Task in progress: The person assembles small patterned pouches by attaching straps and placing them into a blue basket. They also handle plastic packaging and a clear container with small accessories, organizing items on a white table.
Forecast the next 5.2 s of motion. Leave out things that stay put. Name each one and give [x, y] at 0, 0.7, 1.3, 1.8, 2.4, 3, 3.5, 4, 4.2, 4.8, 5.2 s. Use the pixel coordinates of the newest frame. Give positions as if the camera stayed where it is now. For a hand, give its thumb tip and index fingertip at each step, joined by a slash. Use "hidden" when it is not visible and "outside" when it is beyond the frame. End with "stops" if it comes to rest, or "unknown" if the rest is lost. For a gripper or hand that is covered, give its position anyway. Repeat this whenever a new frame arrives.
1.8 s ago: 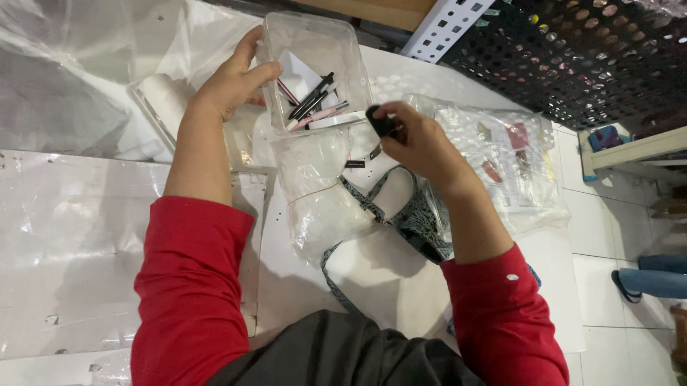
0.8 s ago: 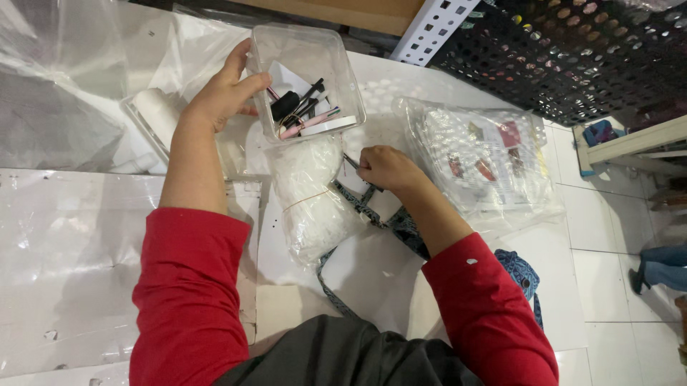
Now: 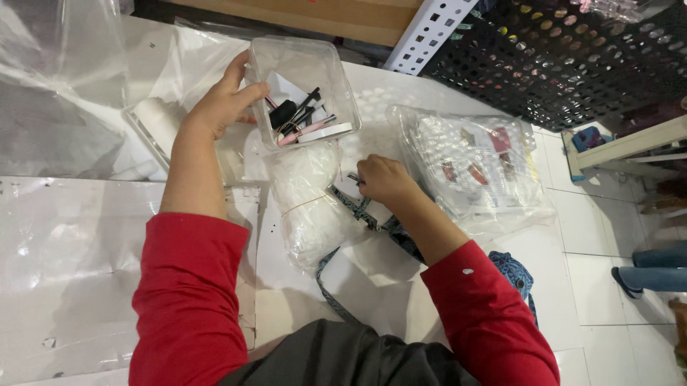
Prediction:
clear plastic container: [303, 92] [287, 83] [285, 80] [283, 80] [283, 82] [283, 82] [283, 82] [283, 82] [283, 82] [283, 82] [266, 63]
plastic bag of printed cards: [470, 167] [470, 167] [470, 167] [470, 167] [470, 167] [484, 178] [492, 186] [498, 194] [489, 192] [456, 211] [418, 137]
blue patterned pouch with strap: [511, 276] [511, 276] [511, 276] [511, 276] [487, 325] [496, 330] [500, 339] [504, 368] stops
green patterned pouch with strap: [404, 236] [404, 236] [413, 233] [448, 244] [455, 266] [444, 252] stops
left hand: [265, 89]/[250, 53] [248, 77]/[224, 46] [247, 75]/[231, 47] [247, 69]/[231, 48] [432, 274]/[451, 246] [436, 168]/[427, 126] [446, 169]/[440, 139] [483, 142]/[480, 124] [481, 140]/[477, 124] [374, 135]/[377, 108] [282, 101]/[296, 86]
right hand: [365, 186]/[366, 178] [349, 137]/[353, 115] [363, 103]/[372, 78] [460, 267]/[464, 248] [488, 308]/[532, 294] [492, 304]/[531, 291] [490, 302]/[527, 289] [518, 298]/[548, 285] [551, 279]/[513, 258] [509, 231]/[489, 223] [475, 165]/[466, 156]

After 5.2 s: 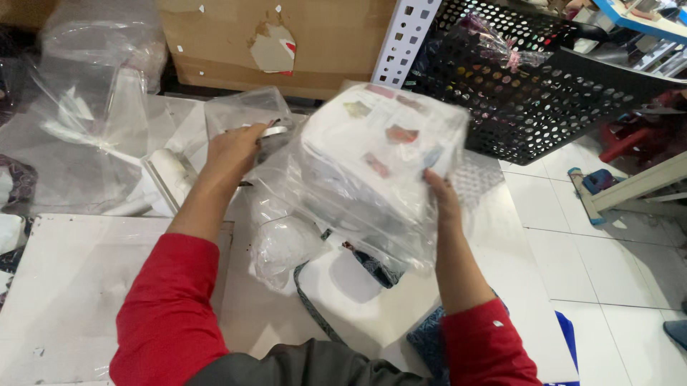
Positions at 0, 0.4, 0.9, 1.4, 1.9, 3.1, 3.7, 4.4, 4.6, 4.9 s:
clear plastic container: [249, 120] [263, 76] [339, 155] [347, 154] stops
plastic bag of printed cards: [374, 161] [343, 171] [346, 197] stops
white bundle of plastic bags: [283, 238] [283, 238] [283, 238] [267, 214] [348, 122] [361, 148] stops
blue patterned pouch with strap: [429, 341] [429, 341] [429, 341] [460, 335] [468, 337] outside outside [552, 360] [552, 373] [552, 352]
left hand: [254, 142]/[264, 129] [264, 115]/[274, 105] [303, 189]/[306, 158] [262, 225]/[261, 197] [339, 158]/[345, 133] [512, 364]/[543, 346] [495, 384]/[512, 373] [479, 319]/[494, 324] [481, 333]/[494, 343] [488, 344]/[499, 351]
right hand: [426, 177]/[422, 173] [380, 188]/[383, 180] [457, 276]/[464, 254] [475, 303]/[489, 286] [484, 308]/[499, 293] outside outside outside outside outside

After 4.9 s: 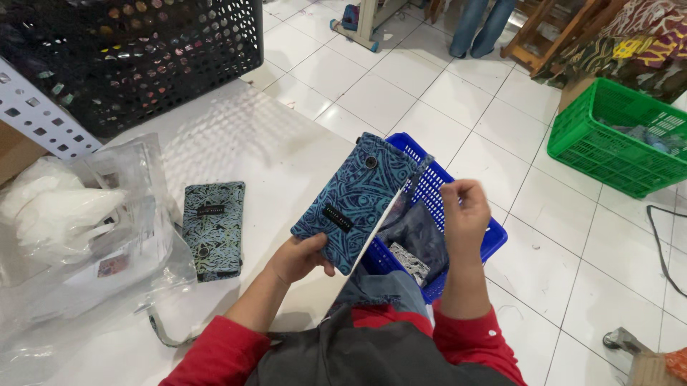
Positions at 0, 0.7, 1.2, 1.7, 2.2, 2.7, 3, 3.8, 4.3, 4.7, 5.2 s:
blue patterned pouch with strap: [356, 202] [392, 288] [523, 149] [355, 205] [347, 208] stops
left hand: [325, 241]/[340, 234] [370, 287]/[378, 260] [156, 348]/[168, 338] [5, 315]/[3, 300] [40, 301]/[46, 280] unknown
right hand: [443, 185]/[448, 182] [397, 297]/[371, 270] [537, 123]/[556, 87] [330, 181]/[318, 157] [313, 309]/[314, 314] [447, 220]/[442, 218] [409, 223]/[410, 219] [369, 181]/[364, 183] [330, 194]/[326, 195] [312, 201]/[308, 196] [302, 201]/[299, 186]

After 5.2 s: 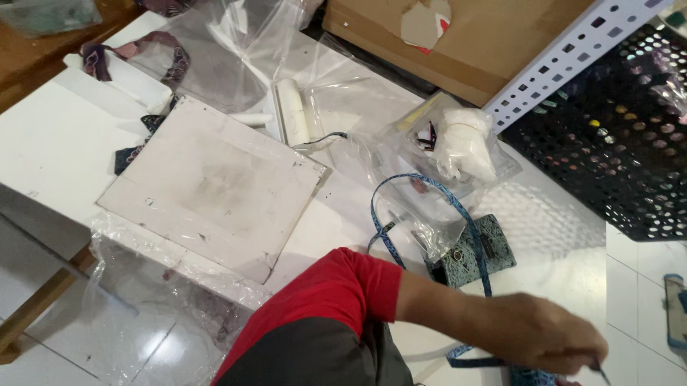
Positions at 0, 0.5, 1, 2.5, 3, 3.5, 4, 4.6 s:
blue patterned pouch with strap: [528, 377] outside outside outside outside outside stops
left hand: [585, 363]/[597, 355] [573, 261]/[588, 254] [565, 320]/[577, 314] outside outside outside outside outside
right hand: [537, 342]/[550, 334] [557, 384]/[586, 376] [552, 382]/[572, 375] outside outside outside outside outside

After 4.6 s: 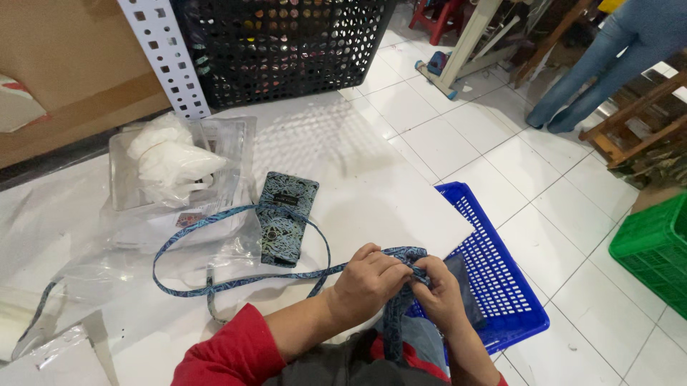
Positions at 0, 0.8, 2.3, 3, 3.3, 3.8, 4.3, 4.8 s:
blue patterned pouch with strap: [397, 306] [405, 310] [407, 299] [470, 248] [498, 208] [423, 204] [423, 200] [451, 173]
left hand: [404, 278]/[408, 271] [404, 281]/[402, 277] [399, 279]/[395, 268] [388, 267]/[384, 225] [365, 315]/[383, 283] outside/[268, 358] [273, 360]/[298, 290] [361, 234]/[364, 220]
right hand: [413, 283]/[412, 275] [411, 290]/[414, 285] [392, 295]/[410, 265] [440, 278]/[419, 266] [471, 232]/[452, 229] [447, 236]/[425, 220] [427, 211]/[435, 209] [437, 217]/[440, 185]

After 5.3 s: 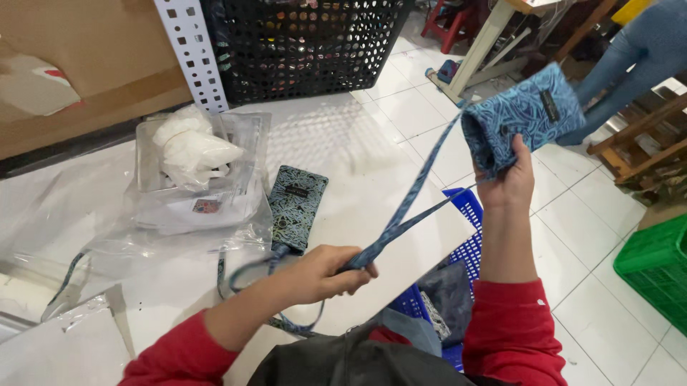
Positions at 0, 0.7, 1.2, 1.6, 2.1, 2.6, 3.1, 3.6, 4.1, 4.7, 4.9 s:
blue patterned pouch with strap: [523, 118] [446, 202] [432, 205] [419, 227] [403, 241] [408, 235] [386, 246] [408, 247] [401, 247] [386, 273] [385, 268]
left hand: [364, 279]/[371, 280] [371, 293]/[369, 277] [372, 249]/[375, 240] [377, 239]/[381, 215] [419, 270]/[416, 216] [391, 246]/[395, 225] [380, 259]/[392, 241] [391, 275]/[401, 262] [378, 274]/[379, 247] [352, 255]/[352, 242] [345, 257]/[345, 243]
right hand: [517, 140]/[505, 131] [466, 239]/[503, 181] [395, 248]/[392, 231] [472, 225]/[463, 217] [422, 253]/[435, 241] [379, 269]/[391, 225] [377, 263]/[368, 240] [370, 263]/[357, 245] [400, 230]/[389, 216] [380, 239]/[377, 218] [387, 263]/[385, 248]

